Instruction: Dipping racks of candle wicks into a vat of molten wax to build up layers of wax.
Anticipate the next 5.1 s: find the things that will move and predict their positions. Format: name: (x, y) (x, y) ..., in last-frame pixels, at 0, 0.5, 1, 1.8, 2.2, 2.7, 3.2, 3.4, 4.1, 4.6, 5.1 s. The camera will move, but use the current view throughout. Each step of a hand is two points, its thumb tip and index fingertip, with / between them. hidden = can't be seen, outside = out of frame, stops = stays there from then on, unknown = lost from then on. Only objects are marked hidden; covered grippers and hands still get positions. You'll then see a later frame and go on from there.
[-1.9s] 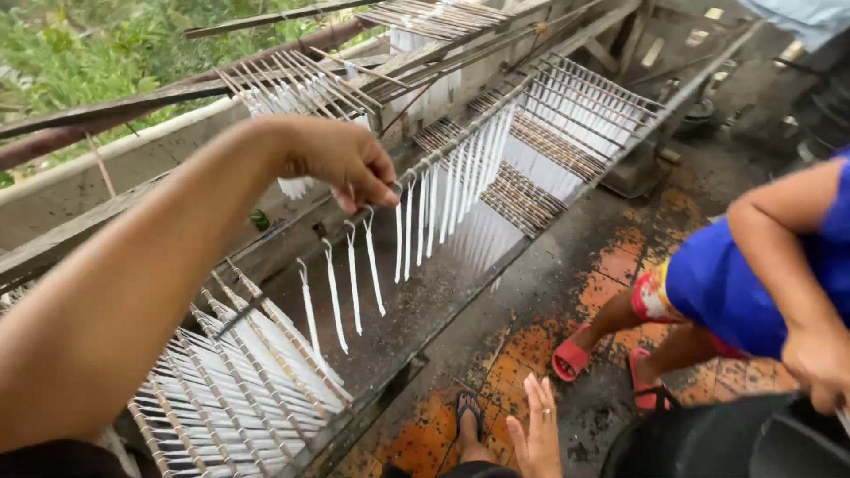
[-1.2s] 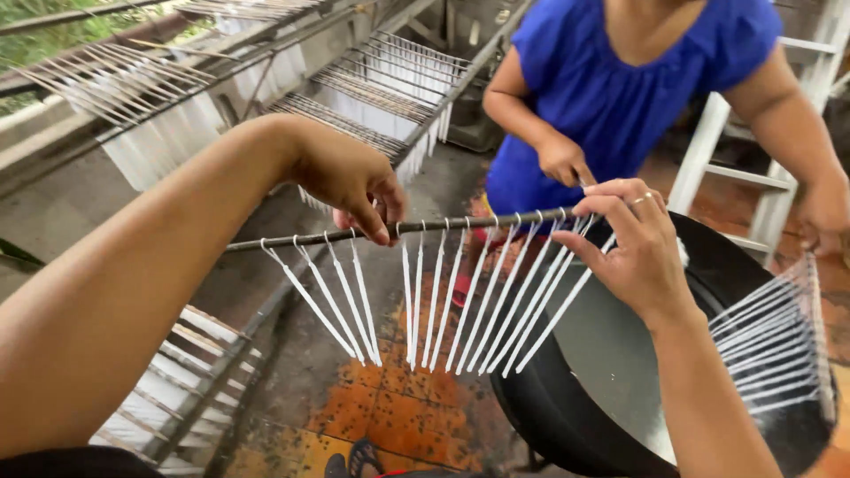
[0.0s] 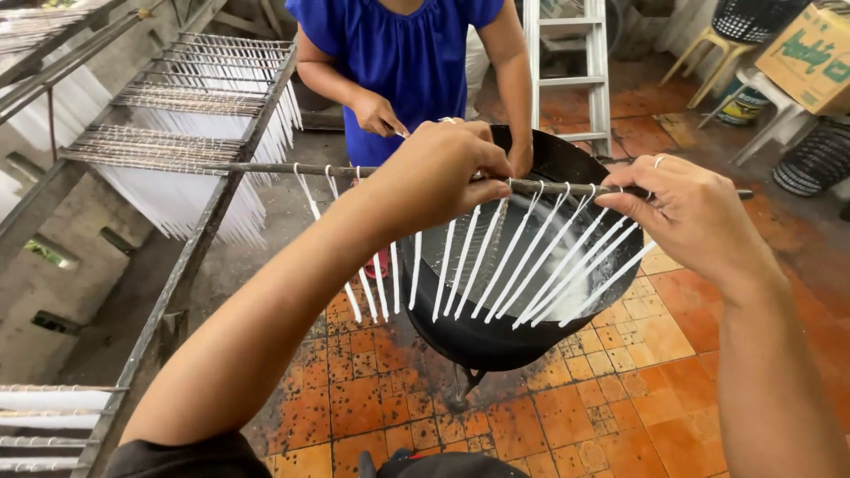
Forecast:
wooden rod with hanging white candle wicks: (465, 219) (445, 221) (433, 214) (631, 124) (655, 117) (641, 117) (624, 110) (602, 133) (574, 197) (570, 202) (560, 216)
left hand: (507, 192)/(511, 182) (452, 194)/(451, 185) (419, 197)/(426, 154) (623, 113)/(609, 109) (651, 104)/(635, 103) (646, 103)/(631, 105) (629, 99)/(619, 99) (602, 126)/(594, 131) (570, 191)/(564, 190) (565, 198)/(559, 195) (602, 229)/(596, 218)
right hand: (605, 204)/(604, 183) (597, 213)/(596, 189) (628, 216)/(631, 201) (788, 103)/(778, 71) (776, 95)/(768, 84) (769, 97)/(758, 86) (821, 87)/(845, 63) (752, 151)/(766, 139) (701, 187)/(689, 170) (637, 190)/(635, 175) (615, 203)/(618, 199)

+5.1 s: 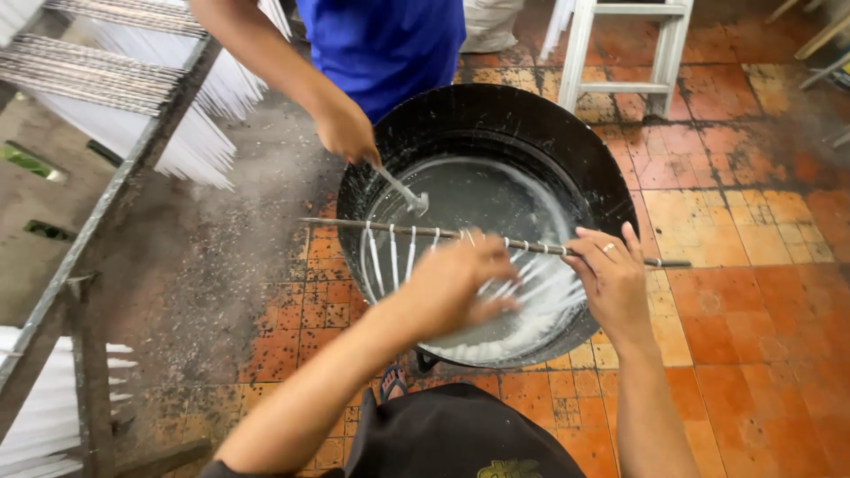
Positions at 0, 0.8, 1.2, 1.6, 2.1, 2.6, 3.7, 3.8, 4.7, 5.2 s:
wooden rod with hanging white candle wicks: (485, 256) (494, 242) (497, 245) (498, 244) (494, 247) (494, 251) (502, 265) (501, 265) (459, 177) (455, 240)
left hand: (511, 306)/(510, 287) (449, 326)/(436, 332) (448, 324)/(437, 335) (449, 326)/(437, 335) (453, 330)/(446, 335) (483, 241)/(481, 233) (498, 259)/(492, 251) (497, 259)/(493, 252) (455, 176)/(451, 174) (437, 254)/(444, 252)
right hand: (561, 255)/(568, 248) (582, 245)/(586, 239) (584, 248)/(588, 244) (582, 244)/(587, 241) (574, 246)/(580, 244) (565, 247)/(571, 246) (582, 314)/(575, 316) (546, 320)/(543, 324) (521, 309)/(530, 314) (523, 295)/(528, 303)

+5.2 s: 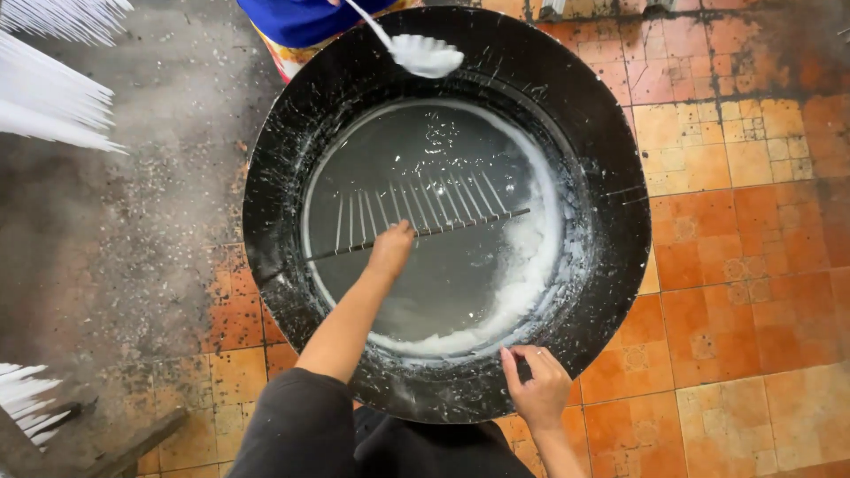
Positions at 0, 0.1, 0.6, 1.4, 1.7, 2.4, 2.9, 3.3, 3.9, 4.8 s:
wooden rod with hanging white candle wicks: (418, 226) (418, 231) (419, 246) (423, 232) (424, 227) (493, 439) outside outside outside (544, 459)
left hand: (397, 244)/(406, 242) (399, 250)/(407, 247) (400, 265)/(412, 256) (412, 246)/(413, 244) (419, 233)/(417, 228) (498, 409)/(492, 388) outside outside outside (586, 437)/(550, 429)
right hand: (504, 350)/(510, 355) (504, 347)/(510, 352) (504, 339)/(508, 347) (504, 350)/(508, 357) (503, 362)/(512, 373) (638, 439)/(652, 414) outside outside outside (506, 391)/(516, 403)

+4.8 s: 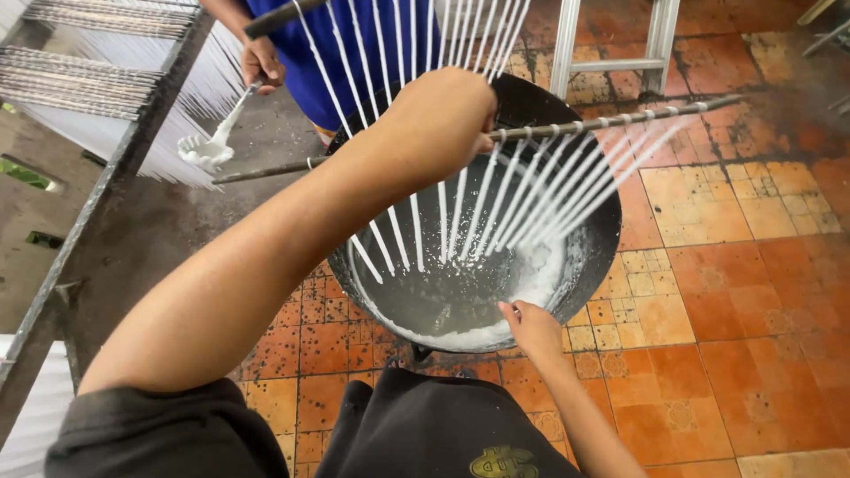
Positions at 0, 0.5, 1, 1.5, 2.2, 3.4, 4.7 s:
wooden rod with hanging white candle wicks: (478, 173) (449, 187) (443, 212) (450, 200) (457, 226) (475, 227) (455, 195)
left hand: (494, 148)/(478, 149) (444, 189)/(440, 184) (441, 217)/(436, 214) (448, 202)/(443, 198) (460, 200)/(453, 195) (483, 206)/(462, 205) (450, 195)/(443, 190)
right hand: (501, 303)/(513, 324) (503, 299)/(512, 303) (505, 293)/(509, 298) (504, 301)/(511, 305) (528, 199)/(532, 179) (555, 202)/(553, 189) (520, 301)/(525, 311)

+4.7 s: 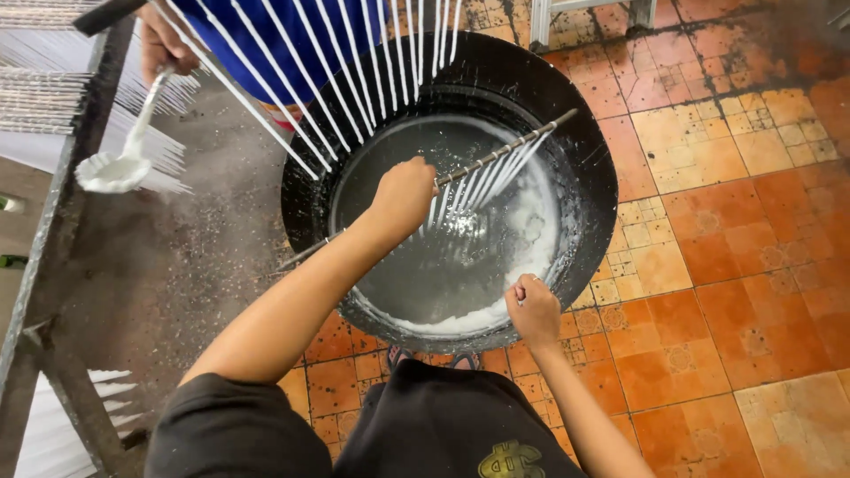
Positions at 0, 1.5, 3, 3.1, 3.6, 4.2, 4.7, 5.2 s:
wooden rod with hanging white candle wicks: (436, 191) (432, 192) (436, 206) (431, 206) (443, 197) (436, 222) (440, 248) (441, 264)
left hand: (430, 192)/(422, 188) (449, 161)/(417, 165) (452, 188)/(431, 179) (451, 189)/(431, 181) (456, 178)/(437, 168) (444, 210)/(431, 199) (455, 237)/(445, 223) (425, 267)/(420, 229)
right hand: (516, 292)/(522, 303) (518, 295)/(526, 310) (516, 290)/(523, 306) (517, 290)/(524, 306) (519, 290)/(523, 305) (530, 214)/(544, 175) (519, 227)/(520, 213) (527, 241)/(532, 229)

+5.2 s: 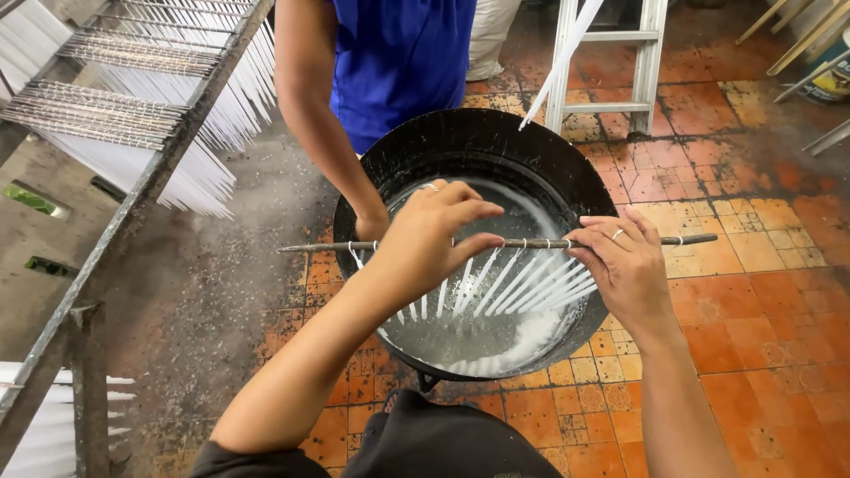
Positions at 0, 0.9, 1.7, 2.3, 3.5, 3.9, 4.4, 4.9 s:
wooden rod with hanging white candle wicks: (494, 262) (506, 249) (500, 248) (499, 254) (484, 259) (475, 255) (477, 251) (485, 248)
left hand: (499, 241)/(497, 214) (445, 332)/(436, 301) (438, 318)/(425, 285) (439, 322)/(428, 295) (483, 358)/(463, 361) (466, 342)/(445, 352) stops
right hand: (568, 246)/(571, 238) (599, 239)/(604, 229) (593, 236)/(595, 226) (591, 241)/(595, 232) (556, 253)/(557, 240) (556, 246)/(556, 240) (557, 243)/(555, 237) (573, 237)/(572, 233)

